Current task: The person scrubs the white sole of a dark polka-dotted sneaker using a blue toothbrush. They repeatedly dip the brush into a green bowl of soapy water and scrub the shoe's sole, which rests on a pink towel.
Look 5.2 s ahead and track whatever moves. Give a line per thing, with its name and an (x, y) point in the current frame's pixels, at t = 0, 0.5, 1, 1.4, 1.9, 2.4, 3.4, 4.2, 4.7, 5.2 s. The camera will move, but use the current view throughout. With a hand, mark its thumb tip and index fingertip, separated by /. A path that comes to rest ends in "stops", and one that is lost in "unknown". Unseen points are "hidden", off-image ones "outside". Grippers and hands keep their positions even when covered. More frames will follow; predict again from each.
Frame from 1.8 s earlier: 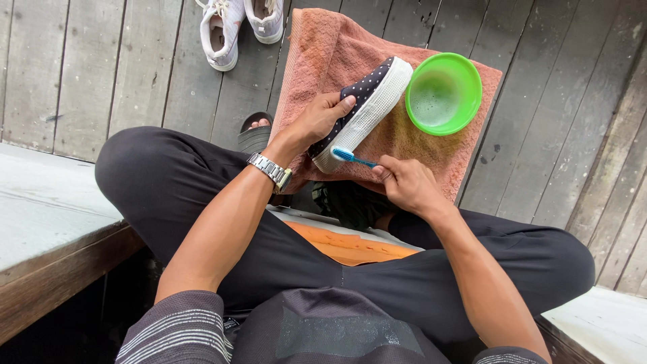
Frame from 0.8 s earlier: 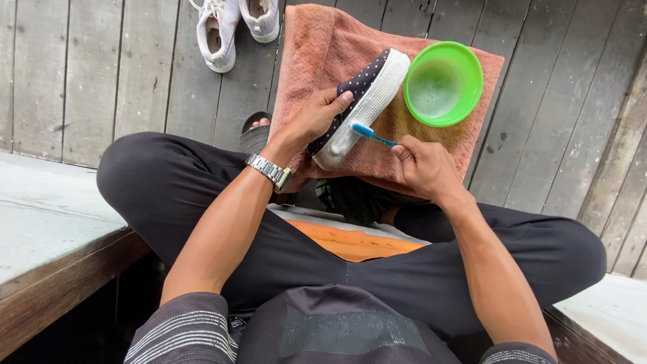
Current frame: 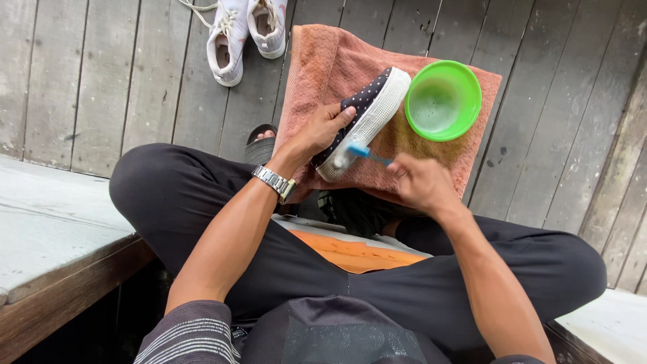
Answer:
blue toothbrush: (382, 161) (368, 177) (368, 177) (379, 167) (368, 179) (371, 178) (380, 162) (371, 178) (368, 177) (365, 182)
right hand: (389, 171)/(393, 179) (379, 179)/(389, 187) (381, 176)/(384, 182) (383, 179)/(389, 185) (379, 183)/(384, 189) (383, 180)/(390, 187) (383, 176)/(390, 184) (377, 183)/(385, 190) (373, 188)/(379, 194) (373, 187)/(382, 193)

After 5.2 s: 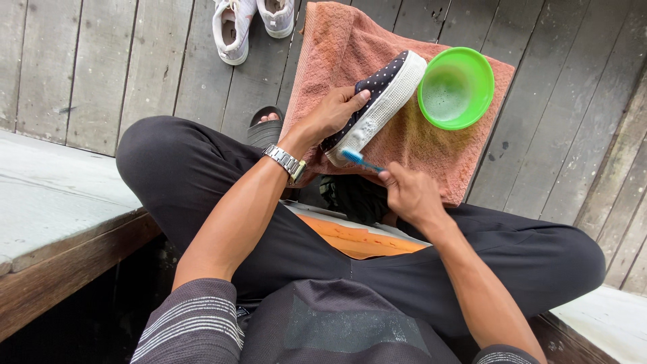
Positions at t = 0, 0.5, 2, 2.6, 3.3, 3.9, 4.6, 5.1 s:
right hand: (384, 172)/(392, 180) (384, 171)/(391, 177) (379, 176)/(387, 184) (380, 174)/(392, 181) (389, 170)/(396, 178) (391, 167)/(396, 176) (389, 168)/(394, 176) (396, 162)/(400, 168)

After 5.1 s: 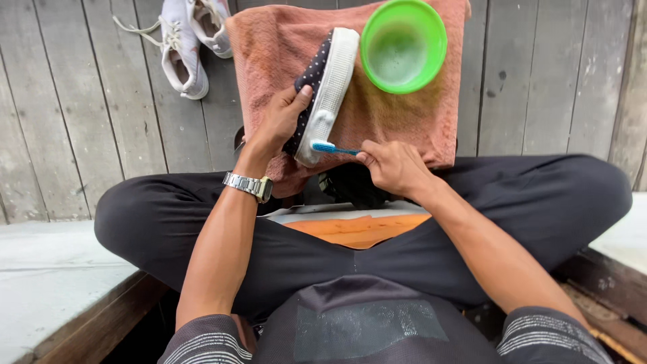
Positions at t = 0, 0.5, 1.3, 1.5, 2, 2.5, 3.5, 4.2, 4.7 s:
blue toothbrush: (350, 152) (357, 136) (358, 132) (361, 120) (363, 119) (363, 123) (363, 120) (365, 127) (359, 135)
right hand: (362, 150)/(369, 154) (369, 135)/(374, 141) (368, 130)/(377, 142) (369, 129)/(375, 140) (374, 130)/(372, 139) (372, 132)/(377, 143) (376, 116)/(379, 129) (374, 134)/(380, 146) (371, 136)/(379, 149)

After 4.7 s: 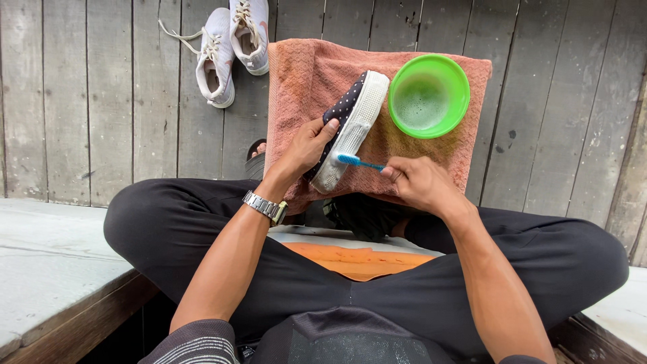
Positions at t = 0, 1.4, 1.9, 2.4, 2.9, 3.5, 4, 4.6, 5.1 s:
blue toothbrush: (375, 167) (373, 167) (372, 169) (358, 185) (357, 183) (353, 187) (369, 172) (368, 176) (357, 188)
right hand: (387, 169)/(392, 182) (383, 172)/(394, 186) (380, 178)/(387, 190) (371, 186)/(381, 196) (371, 182)/(379, 190) (368, 184)/(374, 190) (378, 176)/(385, 180) (377, 178)/(389, 184) (368, 188)/(382, 194)

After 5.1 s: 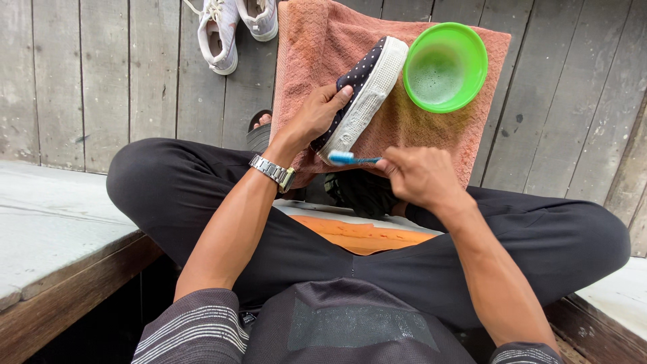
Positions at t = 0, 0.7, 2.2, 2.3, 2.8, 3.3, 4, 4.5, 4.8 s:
blue toothbrush: (369, 160) (359, 162) (392, 132) (380, 146) (390, 141) (391, 139) (393, 138) (395, 130) (396, 128)
right hand: (381, 160)/(393, 168) (373, 163)/(384, 169) (395, 145)/(403, 151) (397, 146)/(399, 151) (408, 145)/(408, 158) (403, 153)/(408, 157) (412, 154)/(412, 153) (412, 122)/(419, 141) (410, 121)/(418, 145)

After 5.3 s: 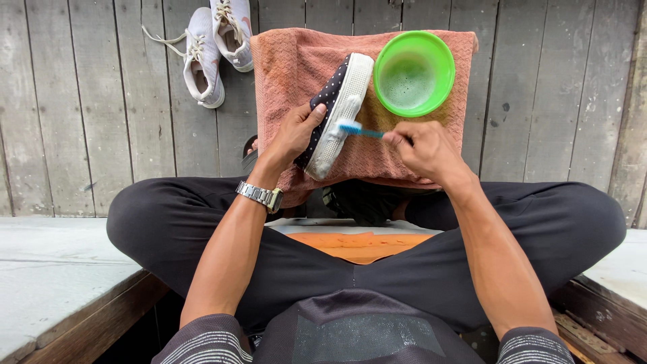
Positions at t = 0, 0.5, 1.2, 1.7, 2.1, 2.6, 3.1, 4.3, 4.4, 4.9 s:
dark polka-dotted sneaker: (336, 115) (336, 115) (335, 115) (323, 125) (320, 132) stops
blue toothbrush: (376, 134) (378, 121) (378, 116) (383, 113) (374, 134) (375, 127) (383, 108) (387, 108) (395, 100) (394, 105)
left hand: (325, 105)/(327, 120) (323, 107)/(326, 121) (325, 106)/(326, 122) (315, 107)/(318, 120) (308, 117)/(309, 126) (316, 119)/(319, 128) stops
right hand: (390, 123)/(397, 145) (389, 115)/(400, 137) (384, 120)/(395, 145) (393, 115)/(402, 137) (382, 125)/(397, 147) (387, 115)/(398, 144) (398, 102)/(407, 131) (397, 106)/(406, 133) (406, 102)/(414, 129) (399, 108)/(405, 135)

